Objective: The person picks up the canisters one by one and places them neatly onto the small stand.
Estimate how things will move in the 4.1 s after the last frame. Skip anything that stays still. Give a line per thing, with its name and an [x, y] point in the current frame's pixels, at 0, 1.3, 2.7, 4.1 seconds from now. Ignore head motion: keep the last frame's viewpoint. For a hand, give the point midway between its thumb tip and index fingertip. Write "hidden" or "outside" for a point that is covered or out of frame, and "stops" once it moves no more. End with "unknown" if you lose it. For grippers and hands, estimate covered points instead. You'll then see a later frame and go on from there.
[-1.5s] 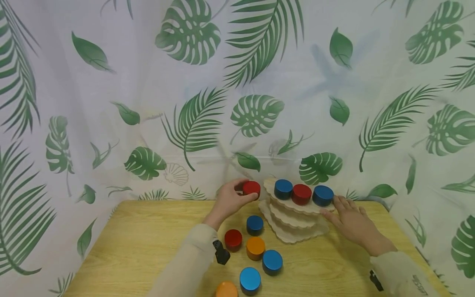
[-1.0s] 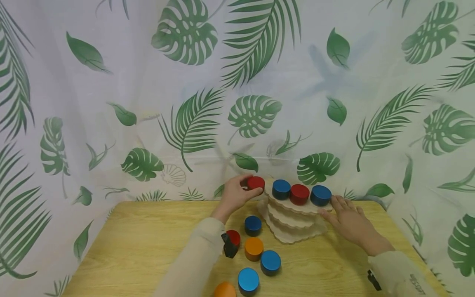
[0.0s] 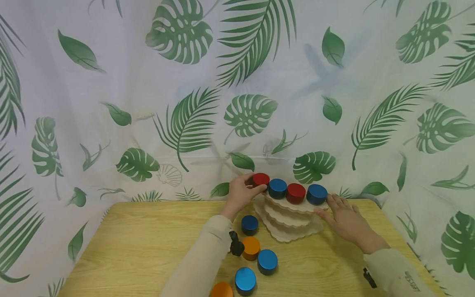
left hand: [265, 176] [270, 176] [261, 187] [233, 227]

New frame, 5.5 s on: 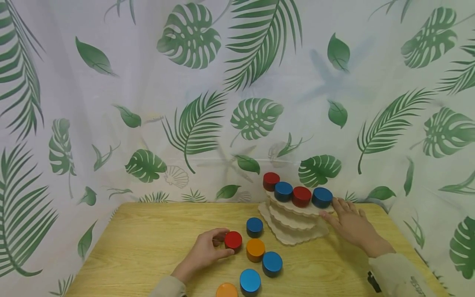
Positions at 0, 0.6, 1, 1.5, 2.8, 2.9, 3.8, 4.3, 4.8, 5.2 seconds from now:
red round canister: [233, 242] [234, 241] [235, 235] [259, 228] [292, 223] [294, 223] [299, 223] [301, 221] stops
left hand: [240, 232] [241, 233] [244, 227] [265, 220] [296, 217] [297, 217] [302, 217] stops

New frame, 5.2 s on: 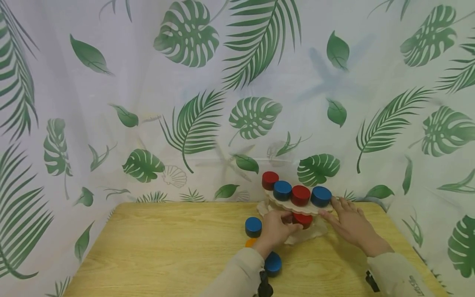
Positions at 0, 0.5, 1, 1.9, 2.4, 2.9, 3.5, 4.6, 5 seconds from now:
left hand: [302, 215] [302, 219] [302, 219] [282, 222] [253, 235] [234, 253] [231, 270] [235, 279] [235, 277]

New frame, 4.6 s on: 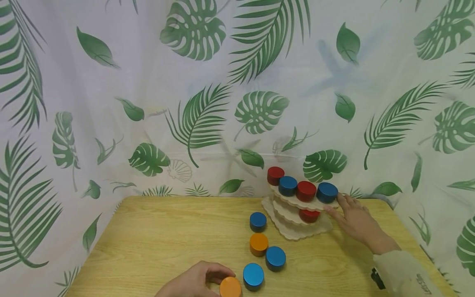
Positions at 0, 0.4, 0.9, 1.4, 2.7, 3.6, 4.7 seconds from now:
orange round canister: [231, 288] [231, 286] [233, 270] [242, 240] [276, 212] [286, 212] [292, 209]
left hand: [239, 273] [239, 271] [242, 256] [250, 231] [281, 206] [291, 205] [292, 203]

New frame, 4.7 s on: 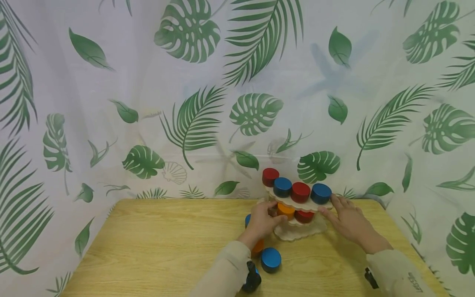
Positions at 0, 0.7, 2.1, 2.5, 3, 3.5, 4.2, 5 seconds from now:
left hand: [287, 204] [289, 205] [265, 211] [260, 221] [252, 243] [253, 257] [254, 262] [256, 265]

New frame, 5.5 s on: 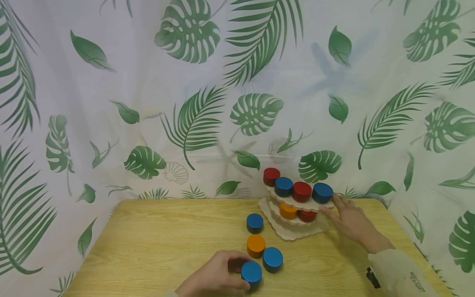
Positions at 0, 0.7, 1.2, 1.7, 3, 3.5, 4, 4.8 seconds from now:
blue round canister: [252, 273] [256, 240] [259, 217] [263, 208] [269, 203] stops
left hand: [258, 261] [262, 232] [266, 211] [271, 203] [276, 197] stops

